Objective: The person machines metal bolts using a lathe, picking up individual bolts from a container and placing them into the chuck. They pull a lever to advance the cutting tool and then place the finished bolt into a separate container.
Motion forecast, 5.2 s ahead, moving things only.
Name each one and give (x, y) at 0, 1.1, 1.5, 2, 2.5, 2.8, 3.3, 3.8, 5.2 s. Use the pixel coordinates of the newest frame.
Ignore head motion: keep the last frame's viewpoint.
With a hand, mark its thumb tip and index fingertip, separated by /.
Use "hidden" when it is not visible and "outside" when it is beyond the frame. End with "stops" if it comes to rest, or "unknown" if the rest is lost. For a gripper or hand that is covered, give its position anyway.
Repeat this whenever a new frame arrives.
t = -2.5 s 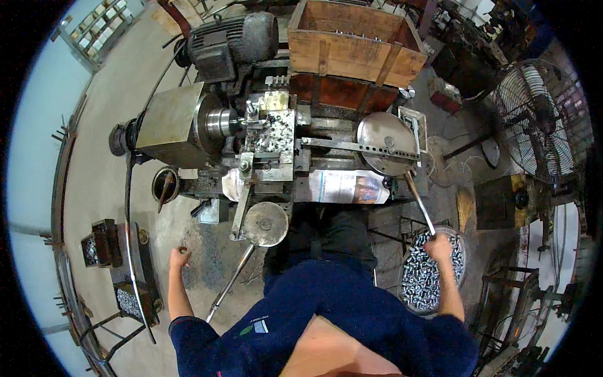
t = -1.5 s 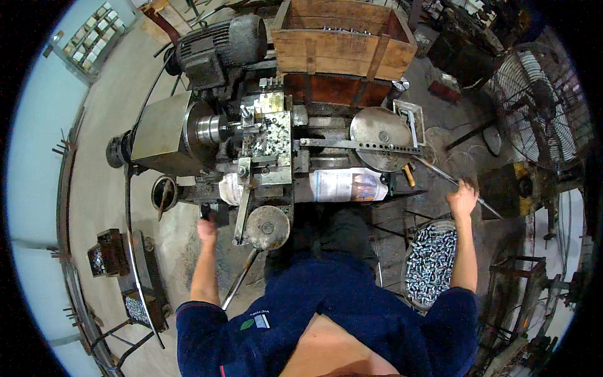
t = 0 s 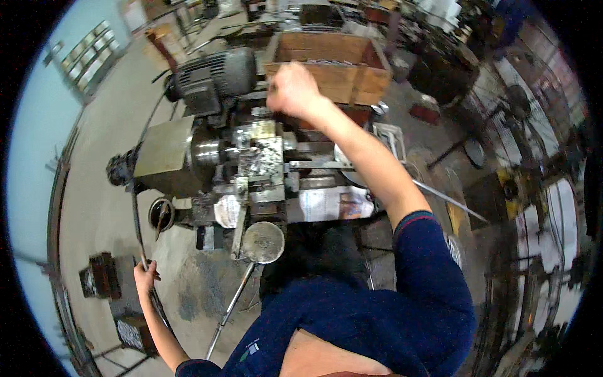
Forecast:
steel feed lever on round disc: (449, 199) (449, 199) (449, 199) (449, 199) (449, 199) (449, 199) hidden hidden (394, 237)
long steel chuck lever: (140, 250) (131, 230) (139, 234) (148, 289) (148, 289) (136, 246) (151, 268) (125, 274) (131, 269)
small silver bolt: hidden (415, 243) (425, 233) (268, 203) (255, 201) (240, 144) (245, 141) (249, 142) (229, 151)
left hand: (153, 262)/(153, 265) (141, 246)/(142, 254) (148, 258)/(139, 249) (256, 206)/(274, 215) (238, 211)/(239, 214) (140, 250)/(135, 240) (163, 281)/(157, 280) (129, 276)/(127, 272) (191, 270)/(190, 266)
right hand: (275, 100)/(277, 91) (417, 251)/(420, 246) (422, 237)/(422, 234) (289, 232)/(270, 219) (271, 224)/(257, 214) (246, 164)/(244, 156) (239, 160)/(236, 153) (240, 157)/(233, 150) (390, 266)/(395, 262)

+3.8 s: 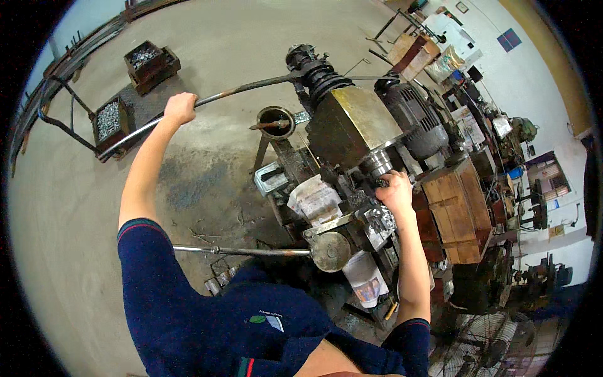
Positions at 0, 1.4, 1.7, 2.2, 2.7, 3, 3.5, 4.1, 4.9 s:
steel feed lever on round disc: hidden (359, 333) (371, 329) (401, 341) (400, 350) stops
long steel chuck lever: (193, 104) (199, 109) (199, 109) (199, 109) (199, 109) (198, 113) (222, 128) (244, 118) (265, 130)
short black control handle: hidden (225, 165) (254, 162) (258, 165) hidden hidden hidden hidden hidden
lathe tool carriage: (379, 224) (359, 195) (353, 191) (360, 198) (385, 211) stops
small silver bolt: (383, 180) (366, 165) (366, 165) (366, 165) (366, 165) (364, 160) (440, 172) hidden hidden
left hand: (190, 109)/(192, 104) (224, 172)/(225, 169) (250, 166)/(253, 154) (256, 177)/(248, 171) (245, 139)/(249, 132) (204, 123)/(190, 117) (225, 142)/(220, 144) (241, 133)/(239, 133) (256, 147)/(252, 142)
right hand: (383, 188)/(384, 178) (338, 345)/(342, 346) (356, 352)/(358, 352) (395, 336)/(409, 331) (392, 219)/(399, 205) (367, 184)/(370, 179) (441, 194)/(446, 191) (411, 325)/(417, 323) (346, 354)/(350, 354)

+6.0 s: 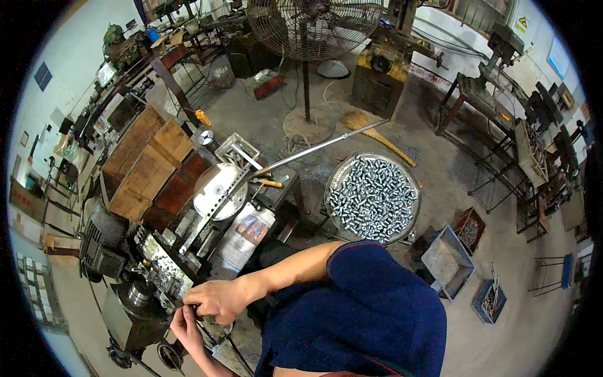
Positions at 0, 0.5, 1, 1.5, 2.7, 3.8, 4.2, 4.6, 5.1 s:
steel feed lever on round disc: (322, 144) (322, 144) (322, 144) (322, 144) (320, 145) (321, 191) (324, 142) (295, 155) hidden
long steel chuck lever: (149, 369) (149, 369) outside outside outside outside outside outside outside
short black control handle: hidden hidden hidden hidden (201, 349) (211, 356) (208, 345) (211, 350) hidden
small silver bolt: (184, 305) (207, 301) (154, 270) (156, 271) (156, 279) (156, 279) (156, 279) (156, 279) (152, 255)
left hand: (182, 305)/(192, 310) (197, 313)/(195, 315) outside outside (211, 354)/(204, 353) (215, 360)/(210, 360) (212, 343)/(217, 352) (219, 349)/(215, 354) outside
right hand: (219, 317)/(209, 313) (220, 315)/(212, 309) (158, 281)/(155, 278) (159, 287)/(157, 283) (263, 176)/(251, 167) (339, 215)/(341, 209) (312, 152)/(312, 138) (231, 196)/(218, 188) (155, 282)/(149, 283)

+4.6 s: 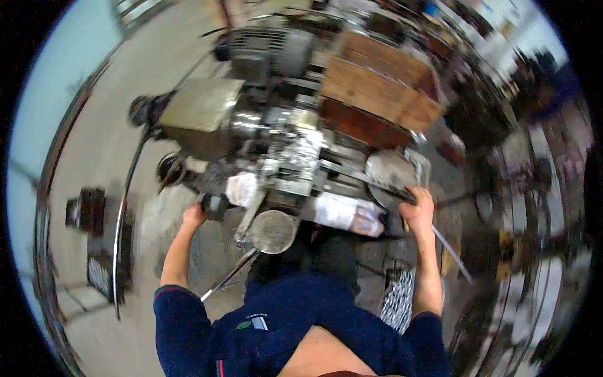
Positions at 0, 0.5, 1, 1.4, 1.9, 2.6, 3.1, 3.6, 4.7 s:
steel feed lever on round disc: (441, 239) hidden hidden hidden (448, 251) (448, 251) (448, 251) (448, 251) hidden
long steel chuck lever: (120, 221) (112, 236) (141, 261) (146, 216) (149, 191) (144, 181) (138, 181) (151, 191) (151, 191)
small silver bolt: (265, 128) (293, 117) (291, 111) (357, 115) hidden hidden hidden hidden hidden
small silver bolt: hidden hidden hidden hidden hidden (415, 286) (413, 275) (406, 256) (273, 133)
left hand: (208, 212)/(199, 208) (121, 215)/(120, 217) (156, 232)/(157, 245) (159, 225)/(155, 231) (153, 207)/(153, 213) (146, 197)/(150, 205) (142, 202)/(146, 209) (177, 193)/(177, 180) (190, 177)/(189, 163)
right hand: (406, 204)/(410, 188) (284, 139)/(278, 131) (279, 133)/(282, 125) (354, 123)/(357, 119) (401, 173)/(399, 151) (406, 293)/(410, 288) (408, 279)/(411, 279) (403, 264)/(404, 252) (285, 160)/(281, 146)

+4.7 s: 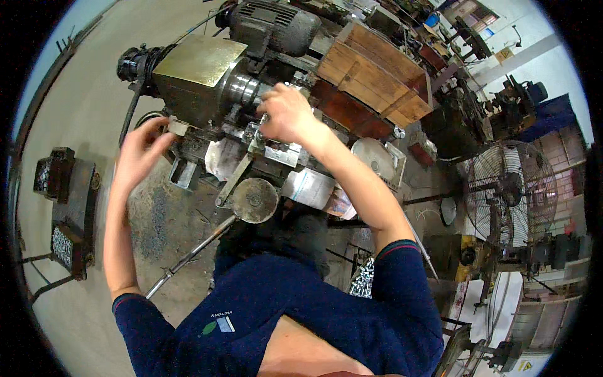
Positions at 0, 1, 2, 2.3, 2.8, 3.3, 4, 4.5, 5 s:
steel feed lever on round disc: hidden hidden (412, 233) (381, 239) (367, 249) (408, 227) (421, 238) stops
long steel chuck lever: (123, 137) (85, 173) (98, 174) (98, 174) (98, 174) (98, 174) (98, 174) (115, 173) (120, 151)
short black control handle: hidden hidden (166, 167) (143, 196) (164, 175) (172, 173) hidden hidden hidden
lathe tool carriage: (283, 146) (283, 146) (277, 130) (269, 126) (272, 126) (262, 125) (289, 129) stops
left hand: (169, 137)/(168, 123) (82, 193)/(78, 191) (165, 174)/(163, 167) (149, 203)/(146, 198) (165, 184)/(163, 178) (178, 175)/(170, 180) (124, 147)/(123, 140) (122, 179)/(109, 184) (122, 166)/(121, 170)
right hand: (269, 128)/(265, 114) (256, 107)/(259, 103) (407, 246)/(414, 244) (376, 273)/(382, 273) (355, 273)/(358, 273) (401, 229)/(411, 221) (265, 115)/(263, 103) (253, 111)/(252, 104) (358, 91)/(364, 71)

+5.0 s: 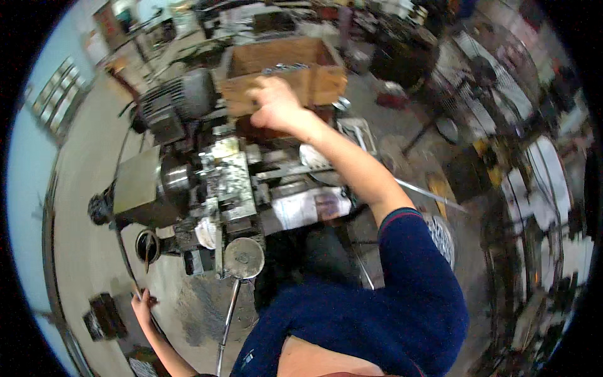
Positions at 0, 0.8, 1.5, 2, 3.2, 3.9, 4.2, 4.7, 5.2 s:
steel feed lever on round disc: (429, 194) (429, 194) (429, 194) (429, 194) (429, 194) (429, 194) (429, 194) (429, 194) (393, 192)
long steel chuck lever: (134, 281) (133, 278) (148, 317) (148, 317) (148, 317) (150, 310) (124, 316) (127, 308) (127, 308)
short black control handle: hidden hidden hidden hidden hidden hidden hidden (189, 264) (177, 289)
small silver bolt: hidden (403, 227) (340, 213) (235, 232) (196, 177) stops
left hand: (145, 289)/(147, 292) (143, 293)/(147, 300) (162, 247)/(166, 240) (233, 225)/(241, 236) (145, 319)/(140, 312) (156, 317)/(152, 318) (127, 324)/(125, 323) (195, 272)/(188, 267) (183, 293)/(178, 289)
right hand: (257, 116)/(249, 94) (405, 226)/(408, 226) (347, 220)/(338, 207) (260, 250)/(242, 236) (208, 189)/(207, 181) (207, 185)/(206, 178) (203, 186)/(202, 180) (311, 177)/(301, 162) (411, 214)/(417, 209)

